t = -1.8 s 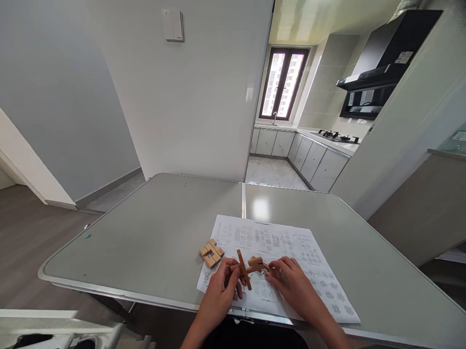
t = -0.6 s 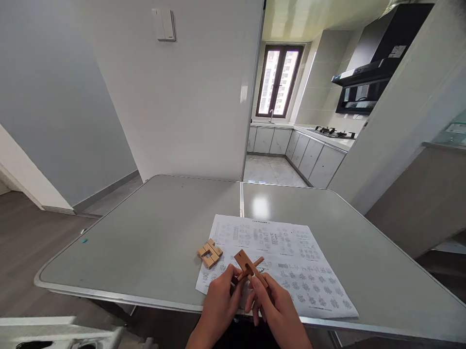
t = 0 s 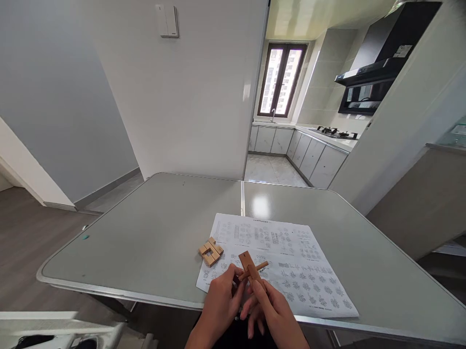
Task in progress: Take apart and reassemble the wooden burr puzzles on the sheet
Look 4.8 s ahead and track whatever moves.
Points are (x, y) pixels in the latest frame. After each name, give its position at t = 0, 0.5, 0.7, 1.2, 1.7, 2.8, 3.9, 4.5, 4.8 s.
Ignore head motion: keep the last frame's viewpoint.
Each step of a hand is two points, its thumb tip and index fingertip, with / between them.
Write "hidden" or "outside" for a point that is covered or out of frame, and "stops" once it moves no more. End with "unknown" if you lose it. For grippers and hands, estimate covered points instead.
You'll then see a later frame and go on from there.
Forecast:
dark wooden cross puzzle: (250, 269) (251, 273) (251, 273) (251, 277) (249, 281) (239, 267) (249, 276) (257, 277) (288, 252)
left hand: (248, 279)/(244, 288) (243, 280)/(246, 286) (243, 280)/(245, 287) (239, 283)/(243, 288) (239, 283)/(241, 286) (240, 272)/(232, 276) (244, 281)/(237, 286) (247, 280)/(241, 284) (245, 276)/(245, 277)
right hand: (254, 280)/(246, 297) (251, 284)/(247, 303) (252, 284)/(250, 305) (251, 292)/(249, 315) (252, 298)/(248, 306) (253, 276)/(248, 276) (242, 291)/(250, 259) (254, 293)/(263, 259) (282, 259)/(291, 240)

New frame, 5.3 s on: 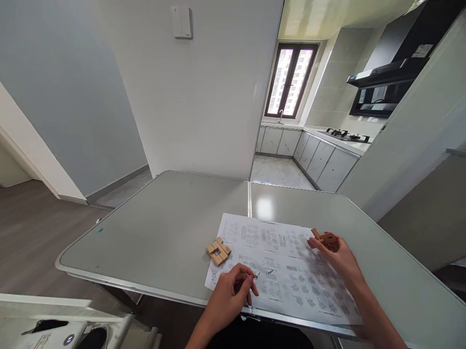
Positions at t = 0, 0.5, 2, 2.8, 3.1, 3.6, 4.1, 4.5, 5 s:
light wooden block burr puzzle: (218, 252) (218, 252) (223, 251) (221, 250) (224, 253) (227, 256) (227, 257) (227, 257) (235, 257)
left hand: (255, 276)/(255, 283) (255, 276)/(255, 283) (232, 257)/(226, 239) (227, 254)/(220, 236) (230, 260)/(224, 238) (233, 264)/(229, 240) (234, 267)/(227, 241) (230, 267)/(224, 240) (238, 271)/(234, 243)
right hand: (312, 240)/(324, 234) (318, 234)/(327, 233) (291, 279)/(286, 280) stops

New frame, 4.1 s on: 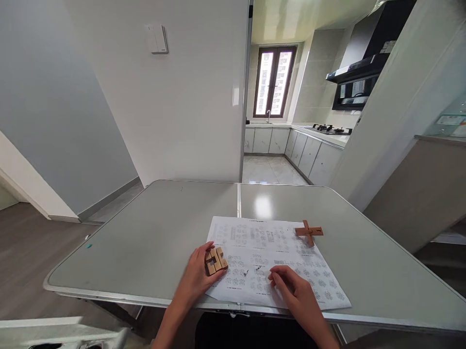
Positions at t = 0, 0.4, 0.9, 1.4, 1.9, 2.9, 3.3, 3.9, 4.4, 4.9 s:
light wooden block burr puzzle: (216, 261) (215, 262) (223, 260) (237, 263) (236, 264) (246, 263) (247, 269) (245, 273) (243, 275) (240, 276)
left hand: (221, 270)/(214, 245) (218, 271)/(212, 245) (226, 273)/(222, 247) (239, 279)/(233, 247) (235, 280)/(230, 249) (245, 280)/(235, 248) (248, 286)/(239, 254) (248, 291)/(242, 259) (248, 288)/(240, 257) (246, 288)/(239, 257)
right hand: (274, 275)/(270, 278) (274, 275)/(271, 278) (273, 274)/(269, 276) (252, 271)/(245, 257) (248, 271)/(244, 265) (265, 263)/(259, 261) (267, 260)/(255, 267) (256, 270)/(249, 269) (251, 276)/(248, 276) (250, 277)/(247, 277)

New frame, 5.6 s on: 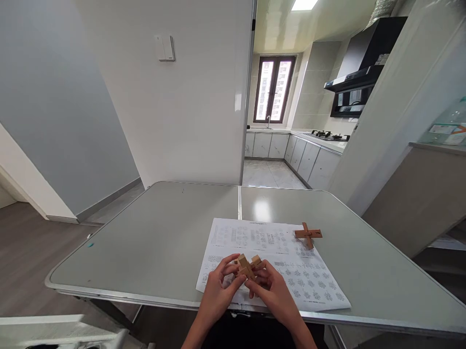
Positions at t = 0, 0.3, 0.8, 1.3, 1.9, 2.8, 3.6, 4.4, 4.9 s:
light wooden block burr puzzle: (248, 268) (247, 268) (230, 261) (233, 262) (241, 263) (244, 271) (247, 274) stops
left hand: (244, 275)/(241, 256) (244, 273)/(239, 258) (222, 256)/(221, 251) (222, 256)/(223, 251) (233, 261)/(235, 254) (238, 265)/(239, 260) (247, 293)/(250, 260) (252, 291)/(251, 261) (253, 291)/(252, 262)
right hand: (246, 280)/(251, 277) (242, 284)/(247, 278) (244, 287)/(242, 264) (244, 279)/(240, 273) (255, 267)/(252, 256) (255, 272)/(248, 259) (255, 276)/(256, 265) (257, 273)/(260, 270) (253, 276)/(254, 266)

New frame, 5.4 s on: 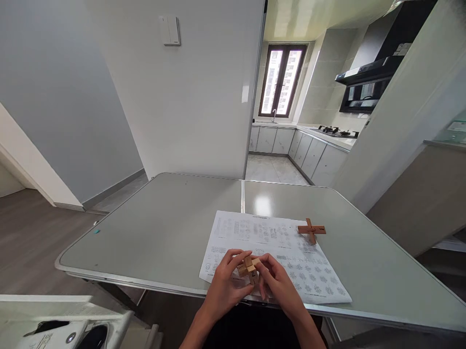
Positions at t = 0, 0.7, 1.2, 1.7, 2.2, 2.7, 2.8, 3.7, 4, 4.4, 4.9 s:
light wooden block burr puzzle: (249, 268) (268, 260) (317, 250) (324, 249) stops
left hand: (251, 284)/(254, 253) (250, 278)/(250, 249) (252, 274)/(253, 259) (252, 271)/(253, 263) (251, 268)/(253, 263) (251, 267)/(252, 263) (252, 266)/(252, 263) (249, 266)/(251, 261) (226, 243)/(228, 239) (215, 219)/(213, 213) (213, 217)/(213, 212)
right hand: (258, 262)/(256, 270) (277, 257)/(278, 264) (321, 248)/(327, 257) (320, 260)/(320, 262) (294, 263)/(293, 272) stops

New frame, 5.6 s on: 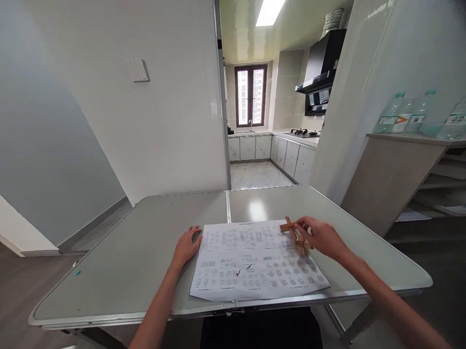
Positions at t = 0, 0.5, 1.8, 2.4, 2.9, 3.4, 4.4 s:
dark wooden cross puzzle: (292, 227) (290, 226) (249, 276) stops
left hand: (201, 236)/(202, 232) (201, 238)/(202, 232) (257, 301)/(248, 258) (256, 301)/(246, 259) (255, 298)/(248, 262) (253, 296)/(247, 262) (252, 296)/(244, 260)
right hand: (296, 227)/(297, 230) (292, 221)/(296, 228) (258, 272)/(256, 275) stops

